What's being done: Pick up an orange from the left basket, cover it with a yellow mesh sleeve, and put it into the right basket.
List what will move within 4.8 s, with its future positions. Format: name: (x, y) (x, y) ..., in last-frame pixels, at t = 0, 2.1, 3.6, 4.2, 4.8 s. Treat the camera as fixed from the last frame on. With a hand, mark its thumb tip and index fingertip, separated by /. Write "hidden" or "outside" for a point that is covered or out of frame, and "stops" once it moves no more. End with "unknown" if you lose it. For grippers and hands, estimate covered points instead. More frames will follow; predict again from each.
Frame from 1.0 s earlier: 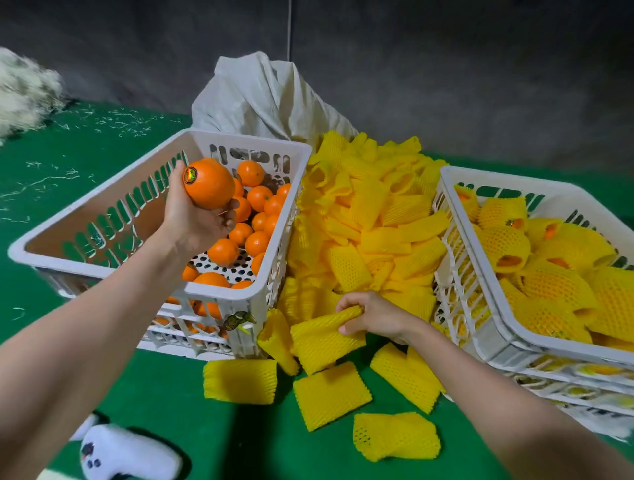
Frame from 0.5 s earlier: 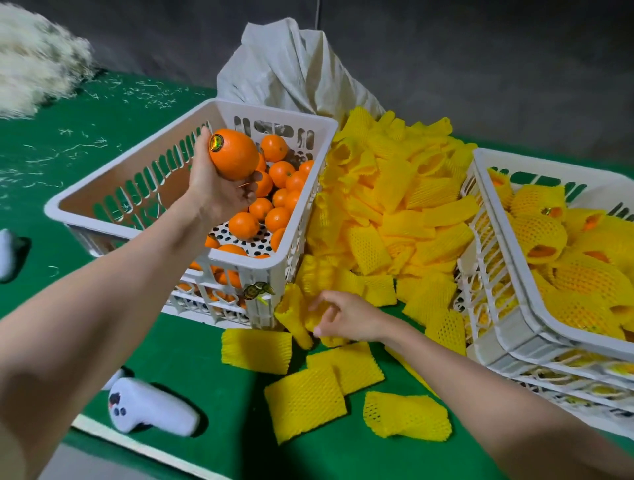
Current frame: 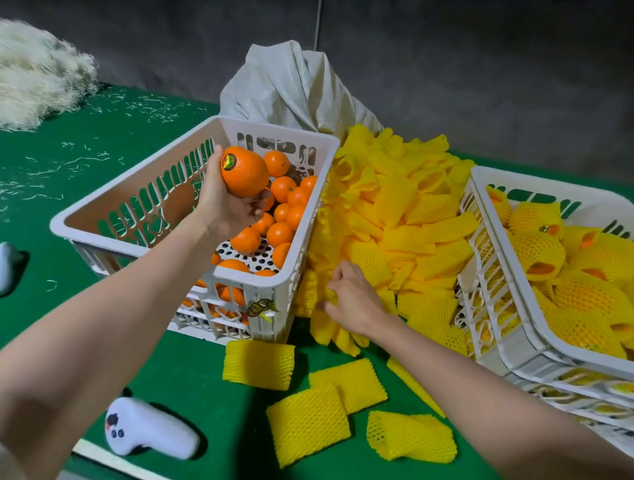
orange with sticker: (245, 172) (267, 181) (276, 184) (310, 170) (391, 194)
yellow mesh sleeve: (325, 319) (280, 183) (276, 188) (307, 173) (388, 195)
left hand: (220, 145)/(266, 176) (249, 152)/(278, 179) (254, 152)/(271, 179) (289, 137)/(298, 146) (369, 148)/(374, 161)
right hand: (320, 301)/(328, 291) (292, 157)/(293, 164) (295, 157)/(269, 167) (327, 146)/(305, 154) (403, 169)/(384, 172)

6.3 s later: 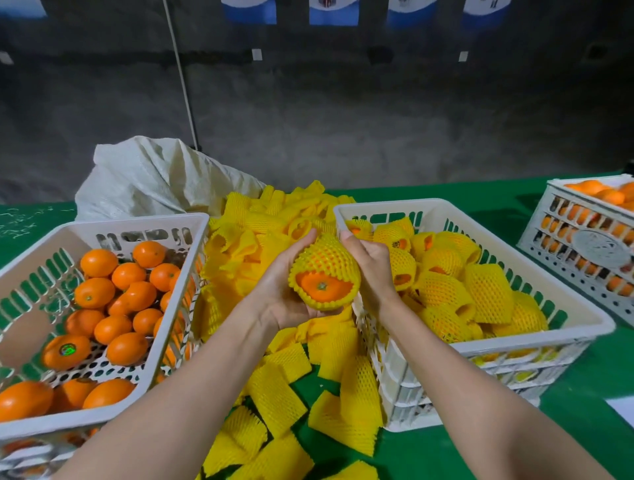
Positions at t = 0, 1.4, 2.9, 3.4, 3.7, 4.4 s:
orange with sticker: (325, 279) (401, 309) stops
yellow mesh sleeve: (325, 273) (399, 308) stops
orange: hidden hidden (57, 401) (68, 300) (123, 281) (206, 286)
yellow mesh sleeve: hidden hidden (111, 347) (127, 318) (124, 349) (247, 311)
left hand: (324, 233)/(349, 266) (320, 257)/(328, 253) (37, 409)/(59, 386) (59, 302)/(89, 277) (113, 283)/(145, 273) (202, 272)/(218, 258)
right hand: (339, 232)/(355, 262) (365, 255)/(365, 243) (115, 318)/(110, 307) (123, 292)/(119, 281) (124, 316)/(117, 297) (248, 271)/(240, 273)

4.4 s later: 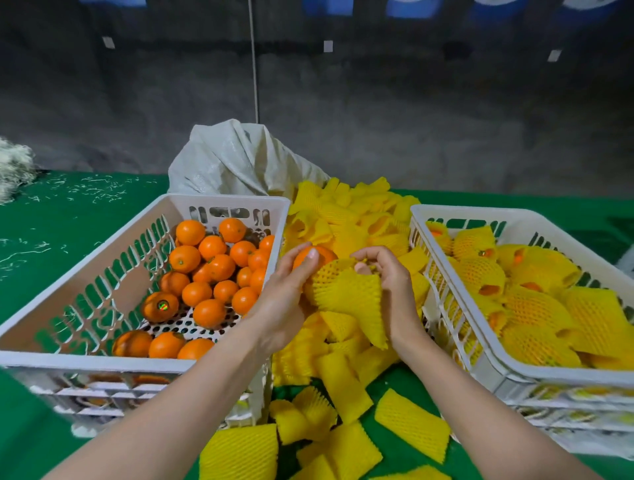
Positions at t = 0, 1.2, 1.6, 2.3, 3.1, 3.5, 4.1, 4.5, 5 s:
orange: (315, 267) (365, 303) (366, 309) (377, 317) (438, 296) (523, 267) (509, 236) (517, 241) (517, 241)
yellow mesh sleeve: (352, 297) (366, 303) (367, 308) (376, 316) (437, 298) (523, 267) (508, 235) (515, 240) (515, 240)
left hand: (319, 254)/(323, 242) (342, 266)/(378, 277) (338, 264)/(337, 301) (354, 271)/(358, 292) (408, 256)/(405, 255) (493, 274)/(495, 267) (496, 285)/(493, 273) (469, 265)/(477, 265) (321, 270)/(327, 274)
right hand: (355, 259)/(350, 259) (383, 267)/(378, 288) (384, 269)/(350, 283) (380, 281)/(361, 282) (416, 281)/(433, 261) (511, 252)/(532, 243) (487, 232)/(511, 215) (484, 227)/(480, 226) (385, 358)/(372, 346)

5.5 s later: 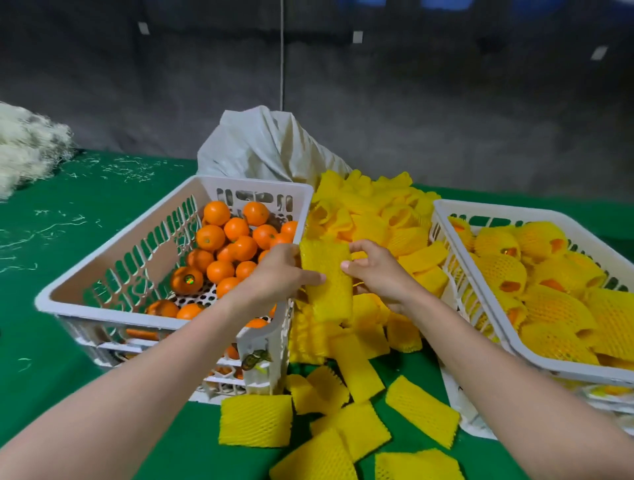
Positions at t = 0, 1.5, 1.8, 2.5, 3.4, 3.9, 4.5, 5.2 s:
orange: (191, 314) hidden (214, 254) (268, 245) (369, 263) (386, 285) (393, 280) (400, 284)
yellow mesh sleeve: (326, 279) (198, 253) (208, 247) (292, 275) (373, 279) (395, 282) (405, 279) (406, 283)
right hand: (338, 265)/(336, 256) (230, 228)/(227, 236) (232, 231)/(231, 233) (295, 234)/(280, 232) (389, 248)/(385, 259) (399, 250)/(402, 265) (406, 266)/(377, 269) (405, 260)/(385, 261)

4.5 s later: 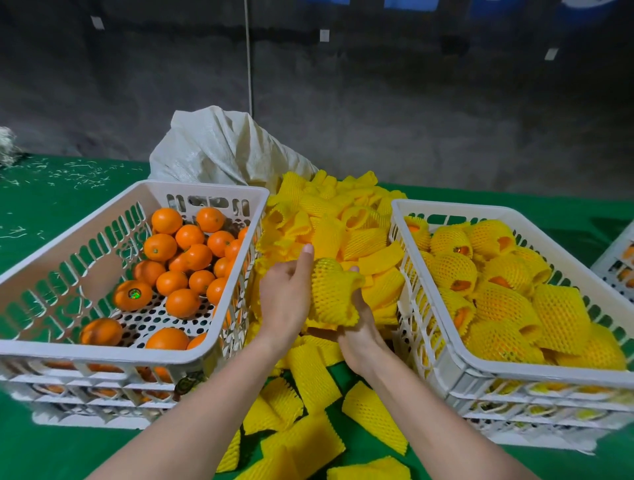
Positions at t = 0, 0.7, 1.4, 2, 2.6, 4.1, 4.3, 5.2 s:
orange: (329, 291) (339, 293) (347, 296) (414, 273) (537, 244) (529, 262) stops
yellow mesh sleeve: (333, 292) (339, 294) (348, 294) (414, 273) (537, 243) (529, 262) stops
orange: (166, 342) (166, 342) (166, 342) (166, 342) (166, 342) (166, 342) (166, 342) (168, 310)
left hand: (312, 244)/(300, 286) (319, 249)/(325, 280) (360, 266)/(357, 286) (409, 246)/(387, 249) (465, 292)/(465, 279) (272, 223)/(276, 227) (167, 249)/(170, 254) (182, 325)/(198, 304)
right hand: (349, 273)/(318, 278) (349, 267)/(329, 268) (372, 271)/(362, 284) (396, 284)/(412, 251) (520, 246)/(546, 230) (398, 238)/(391, 239) (269, 279)/(266, 281) (286, 277)/(283, 264)

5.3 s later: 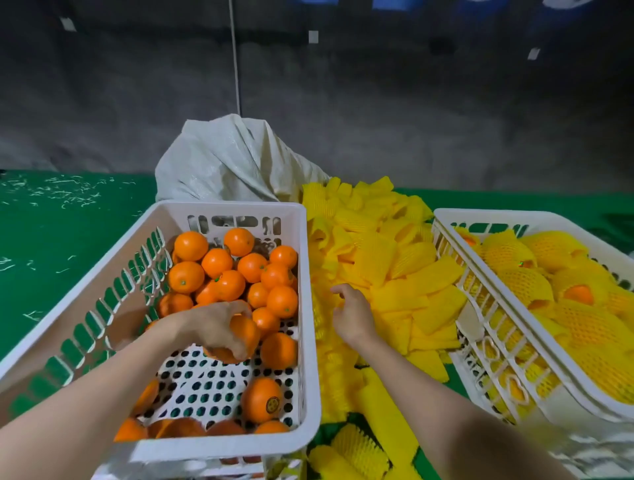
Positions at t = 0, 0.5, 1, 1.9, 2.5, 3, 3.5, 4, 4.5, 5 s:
orange: (236, 337) (257, 273) (371, 266) (436, 316) (469, 341) (471, 361) (455, 348) (448, 343) (470, 342) (480, 351)
yellow mesh sleeve: hidden (338, 273) (413, 302) (491, 371) (482, 374) (466, 367) (442, 351) (432, 340) (451, 340) (461, 347)
left hand: (244, 356)/(253, 320) (274, 276)/(266, 255) (380, 262)/(372, 259) (438, 308)/(407, 295) (511, 350)/(436, 308) (458, 336)/(451, 320) (427, 304)/(442, 307) (390, 291)/(396, 330) (409, 300)/(442, 351) (444, 294)/(457, 314)
right hand: (340, 308)/(332, 289) (346, 275)/(347, 272) (428, 282)/(412, 267) (477, 331)/(478, 331) (482, 323)/(480, 326) (463, 294)/(496, 331) (458, 296)/(479, 334) (452, 297)/(418, 301) (464, 298)/(426, 303) (487, 322)/(466, 292)

